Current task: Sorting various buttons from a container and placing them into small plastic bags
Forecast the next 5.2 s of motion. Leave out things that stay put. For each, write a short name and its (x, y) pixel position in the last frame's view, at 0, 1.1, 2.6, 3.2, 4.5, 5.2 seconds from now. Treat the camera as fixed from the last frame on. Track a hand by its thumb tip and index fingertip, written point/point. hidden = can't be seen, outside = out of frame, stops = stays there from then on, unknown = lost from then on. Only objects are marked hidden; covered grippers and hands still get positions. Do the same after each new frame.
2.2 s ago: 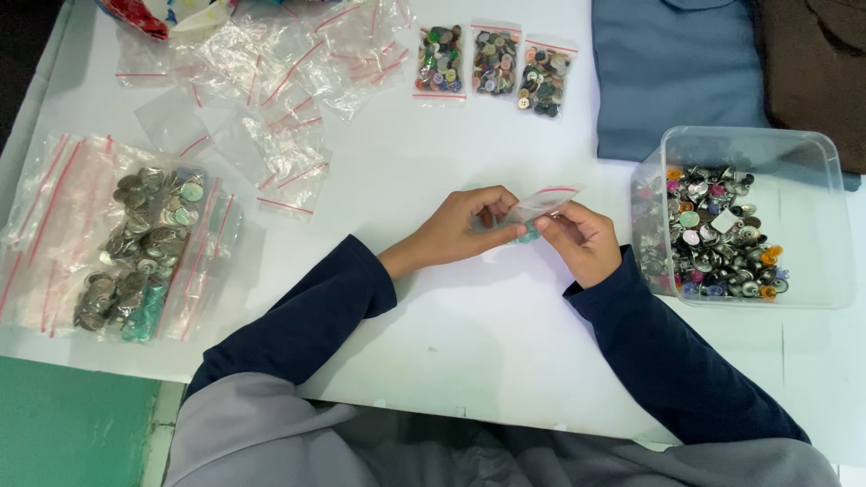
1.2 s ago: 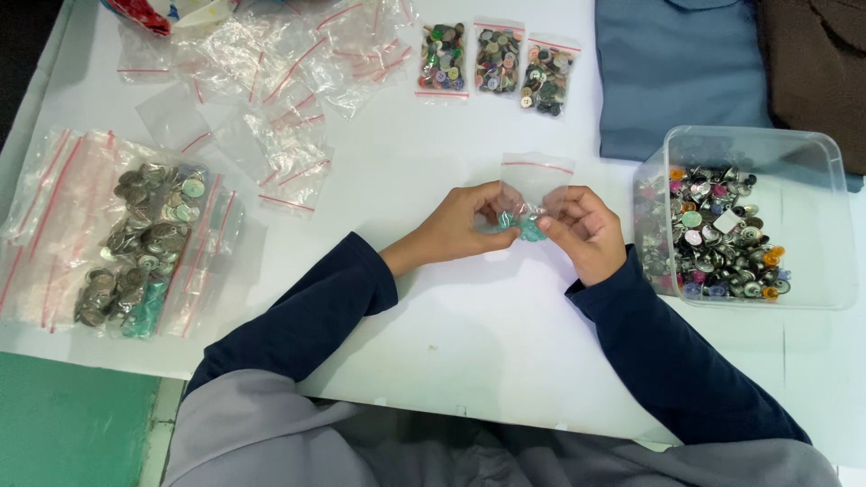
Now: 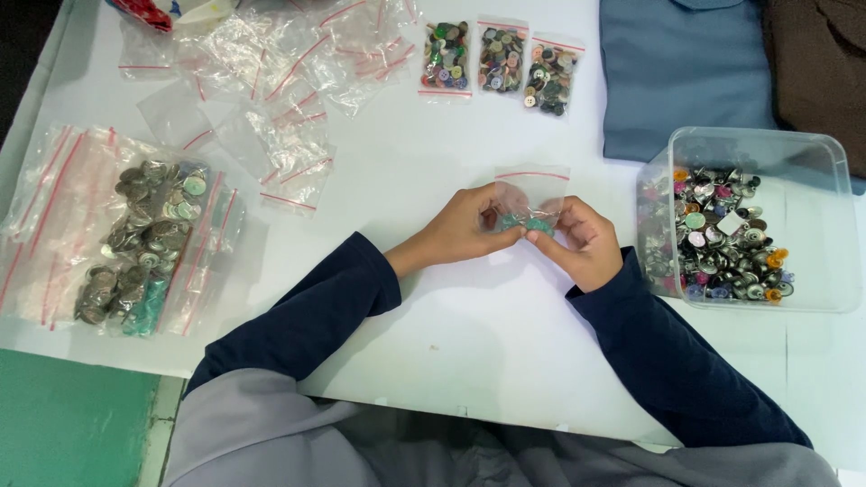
small zip bag of teal buttons: (529, 203) (518, 204) (550, 192) (545, 195) (550, 203) (560, 201)
left hand: (523, 230)/(516, 217) (530, 216)/(521, 219) (527, 204)/(531, 196) (520, 206)/(515, 209) (529, 236)/(523, 224) (529, 218)/(523, 223)
right hand: (526, 237)/(534, 214) (528, 229)/(542, 212) (537, 225)/(553, 208) (541, 220)/(548, 209) (539, 221)/(536, 217) (529, 232)/(543, 210)

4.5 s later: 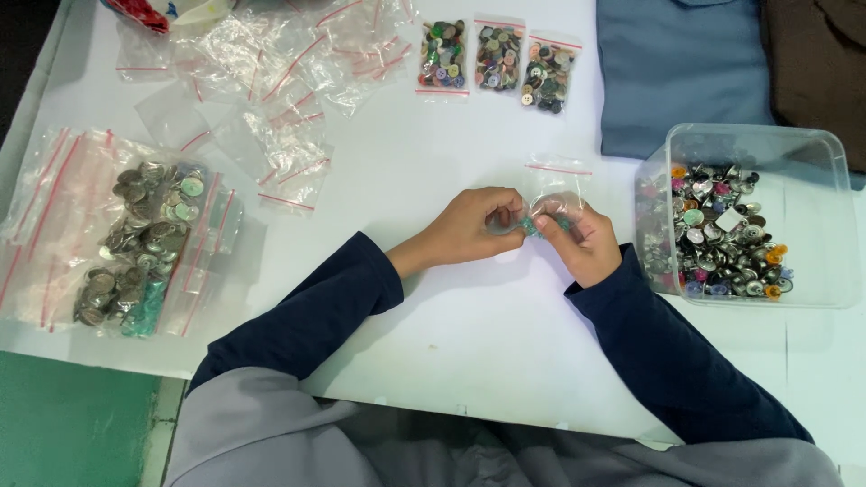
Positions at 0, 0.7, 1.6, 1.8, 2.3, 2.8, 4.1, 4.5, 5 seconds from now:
small zip bag of teal buttons: (548, 200) (558, 198) (555, 195) (558, 196) (549, 194) (544, 193) (536, 189) stops
left hand: (527, 234)/(521, 222) (526, 216)/(521, 221) (525, 217)/(519, 219) (525, 214)/(523, 212) (521, 212)/(520, 198) (522, 223)/(522, 202) (524, 217)/(523, 199) (530, 241)/(525, 204) (532, 236)/(522, 211)
right hand: (537, 219)/(534, 215) (527, 229)/(541, 208) (528, 229)/(540, 214) (529, 228)/(541, 209) (541, 215)/(543, 203) (545, 208)/(541, 203) (530, 228)/(552, 196) (541, 220)/(549, 202) (535, 223)/(543, 206)

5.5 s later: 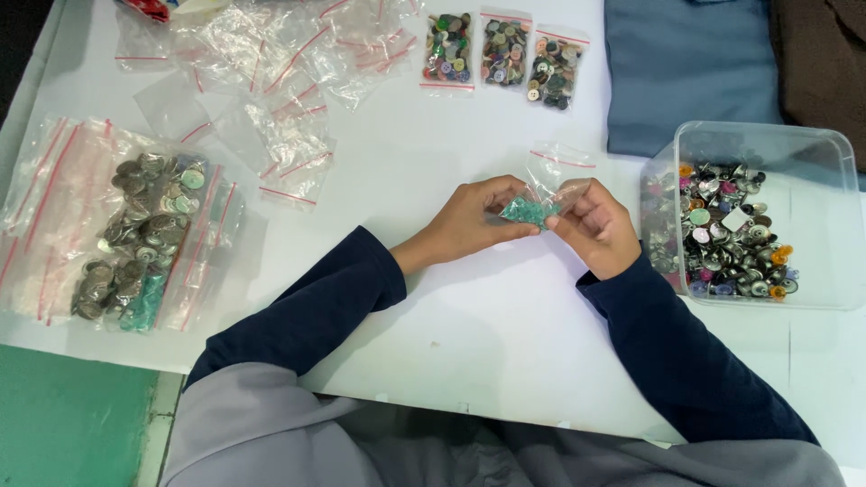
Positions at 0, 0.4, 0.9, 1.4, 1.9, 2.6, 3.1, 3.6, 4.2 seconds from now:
small zip bag of teal buttons: (544, 189) (535, 179) (545, 183) (540, 186) (548, 196) (544, 192) (543, 198) (530, 217) (523, 229)
left hand: (533, 231)/(531, 204) (531, 224)/(526, 195) (533, 228)/(524, 199) (537, 235)/(531, 202) (529, 210)/(530, 208) (523, 195)/(528, 193) (523, 198)/(526, 203) (516, 200)/(521, 199) (514, 205)/(509, 218)
right hand: (548, 220)/(554, 199) (548, 222)/(562, 183) (543, 225)/(560, 189) (546, 216)/(549, 202) (546, 218)/(545, 209) (542, 220)/(541, 210) (536, 223)/(537, 212) (555, 210)/(544, 211) (552, 215)/(541, 226)

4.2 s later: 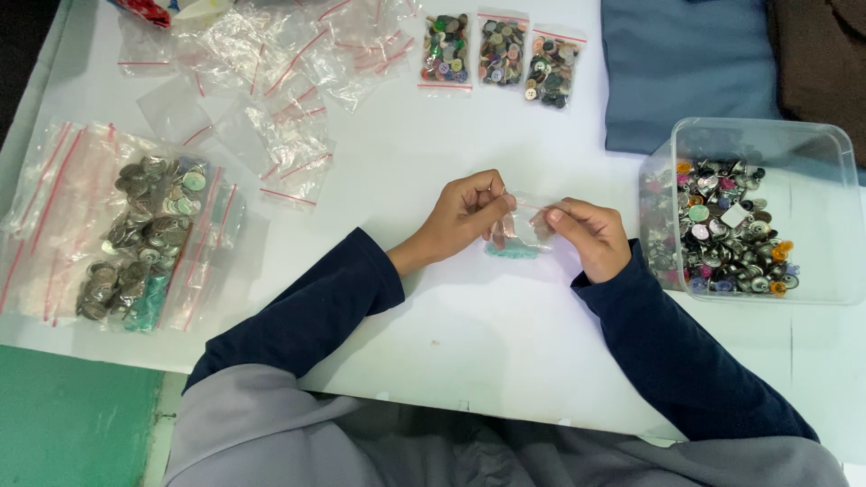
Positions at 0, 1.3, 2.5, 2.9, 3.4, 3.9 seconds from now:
small zip bag of teal buttons: (520, 226) (426, 238) (53, 245) (37, 249) (38, 240) (10, 237)
left hand: (511, 203)/(506, 215) (418, 200)/(417, 223) (0, 221)/(15, 242) (114, 250)/(67, 241) (134, 263)/(91, 255) (121, 255)/(82, 246)
right hand: (548, 212)/(538, 223) (454, 240)/(446, 230) (102, 218)/(72, 188) (130, 229)/(106, 228) (107, 212)/(84, 219) (114, 204)/(100, 197)

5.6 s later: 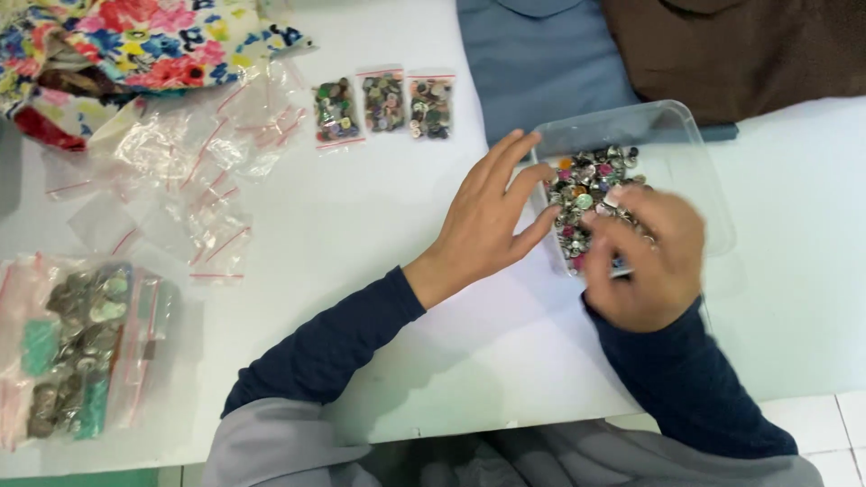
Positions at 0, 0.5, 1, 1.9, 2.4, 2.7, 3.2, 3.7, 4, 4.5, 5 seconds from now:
left hand: (554, 204)/(550, 172) (570, 261)/(577, 172) (571, 202)/(581, 189) (602, 134)/(628, 128) (598, 163)/(635, 122) (576, 184)/(600, 157) (557, 183)/(577, 171) (577, 178)/(585, 165) (566, 187)/(572, 188) (574, 173)/(590, 172) (584, 180)/(577, 189)
right hand: (596, 230)/(585, 216) (596, 258)/(593, 169) (611, 216)/(601, 187) (636, 161)/(624, 142) (643, 173)/(634, 140) (617, 212)/(615, 193) (621, 185)/(630, 163) (620, 219)/(618, 196) (614, 226)/(612, 209) (618, 206)/(612, 199) (614, 200)/(618, 203)

